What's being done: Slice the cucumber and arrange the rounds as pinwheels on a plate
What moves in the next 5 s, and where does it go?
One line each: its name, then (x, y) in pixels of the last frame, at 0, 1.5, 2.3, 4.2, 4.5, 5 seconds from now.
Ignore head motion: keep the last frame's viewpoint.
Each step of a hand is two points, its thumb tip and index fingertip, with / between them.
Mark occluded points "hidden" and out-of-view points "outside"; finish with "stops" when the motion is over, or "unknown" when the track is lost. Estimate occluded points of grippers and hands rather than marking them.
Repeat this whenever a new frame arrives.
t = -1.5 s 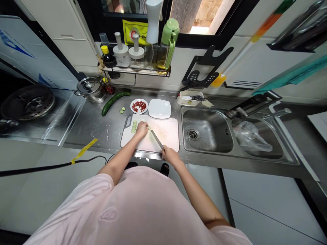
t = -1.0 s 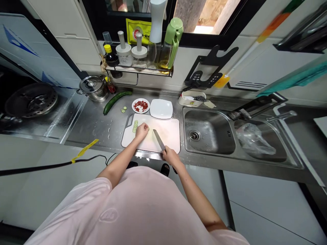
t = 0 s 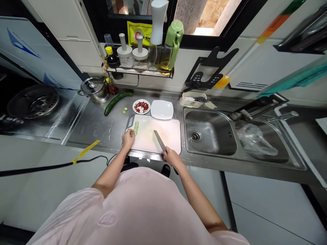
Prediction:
cleaver with black handle: (160, 142) (176, 134) (178, 132) stops
white square plate: (162, 110) (162, 110) (162, 110) (156, 127) stops
left hand: (132, 134)/(133, 132) (134, 132)/(134, 130) (150, 119)/(148, 115) (145, 135)/(144, 132) (144, 137)/(143, 134) (144, 138)/(143, 134)
right hand: (165, 151)/(165, 152) (177, 140)/(180, 141) (178, 125)/(181, 123) (167, 136)/(168, 133) (167, 138)/(167, 134) (167, 139)/(168, 135)

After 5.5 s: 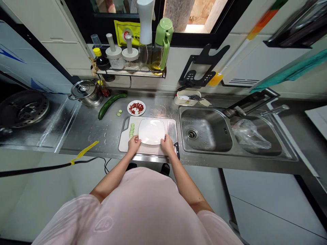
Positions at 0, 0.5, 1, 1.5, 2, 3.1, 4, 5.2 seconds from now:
thin cucumber slice: (131, 136) (131, 136) (131, 136) (130, 137) (140, 132) (148, 133) (150, 126) (151, 120)
left hand: (140, 140)/(139, 136) (135, 140)/(133, 136) (130, 138)/(128, 137) (129, 138)/(129, 138) (140, 133)/(138, 132) (147, 130)/(149, 136) (151, 126)/(149, 127) (150, 120)/(150, 121)
right hand: (163, 139)/(164, 136) (164, 138)/(166, 133) (166, 142)/(168, 136) (167, 143)/(168, 138) (161, 134)/(160, 132) (150, 132)/(148, 133) (152, 128)/(151, 129) (153, 122)/(153, 123)

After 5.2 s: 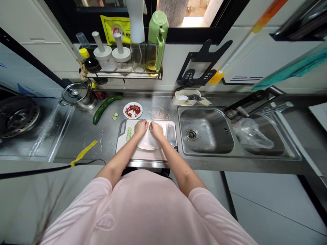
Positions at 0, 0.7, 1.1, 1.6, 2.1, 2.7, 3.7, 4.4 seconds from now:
left hand: (147, 124)/(147, 124) (147, 125)/(148, 124) (148, 125)/(148, 124) (148, 125)/(148, 124) (147, 126)/(148, 124) (144, 125)/(145, 124) (129, 141)/(126, 141) (128, 141)/(127, 141)
right hand: (150, 125)/(151, 126) (150, 127)/(149, 127) (150, 128)/(149, 128) (150, 129)/(149, 127) (150, 129)/(149, 128) (157, 133)/(157, 129) (162, 141)/(161, 141) (161, 141)/(160, 140)

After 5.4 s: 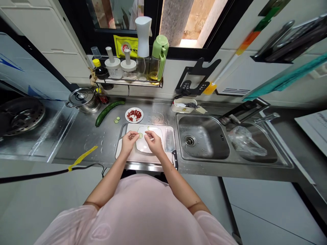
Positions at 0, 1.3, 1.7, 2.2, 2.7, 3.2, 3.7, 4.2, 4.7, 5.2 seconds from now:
thin cucumber slice: (141, 135) (143, 142) (143, 142) (145, 142) (145, 143) (146, 142) (147, 140) (149, 135) stops
left hand: (139, 135)/(137, 134) (143, 140)/(145, 147) (143, 141)/(143, 143) (145, 143)/(143, 141) (146, 144)/(143, 141) (146, 142)/(143, 140) (147, 141)/(144, 138) (147, 135)/(146, 132) (147, 131)/(147, 130) (146, 131)/(147, 130)
right hand: (145, 136)/(145, 133) (144, 142)/(144, 144) (146, 142)/(145, 145) (147, 142)/(146, 144) (147, 143)/(147, 145) (148, 142)/(148, 143) (149, 141)/(149, 143) (151, 134)/(152, 136) (152, 130)/(152, 131) (152, 129)/(153, 130)

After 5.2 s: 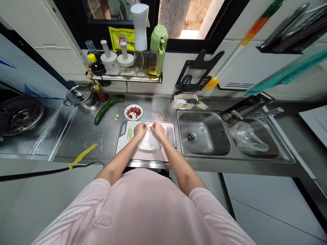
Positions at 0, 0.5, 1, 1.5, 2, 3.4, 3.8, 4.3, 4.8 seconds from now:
right hand: (152, 127)/(153, 127) (152, 127)/(153, 127) (153, 127)/(153, 126) (154, 127)/(154, 126) (155, 126)/(155, 125) (151, 131)/(152, 129) (152, 131)/(152, 128) (153, 131)/(153, 128) (157, 135)/(156, 132)

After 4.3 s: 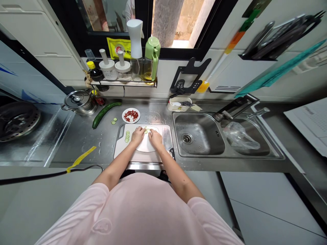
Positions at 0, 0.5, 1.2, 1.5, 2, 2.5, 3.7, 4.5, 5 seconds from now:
thin cucumber slice: (127, 140) (127, 140) (127, 140) (127, 140) (127, 140) (127, 141) (135, 140) (147, 145) (148, 148)
left hand: (144, 133)/(146, 130) (140, 132)/(141, 128) (126, 144)/(125, 140) (127, 143)/(124, 142) (127, 143)/(125, 143) (127, 143)/(125, 142) (134, 139)/(133, 138) (148, 145)/(147, 149) (148, 145)/(150, 149)
right hand: (150, 133)/(150, 130) (154, 137)/(153, 133) (156, 148)/(154, 146) (157, 150)/(155, 147) (157, 152)/(155, 149) (158, 154)/(157, 152) (152, 145)/(150, 142) (150, 144)/(150, 146) (150, 147)/(148, 149)

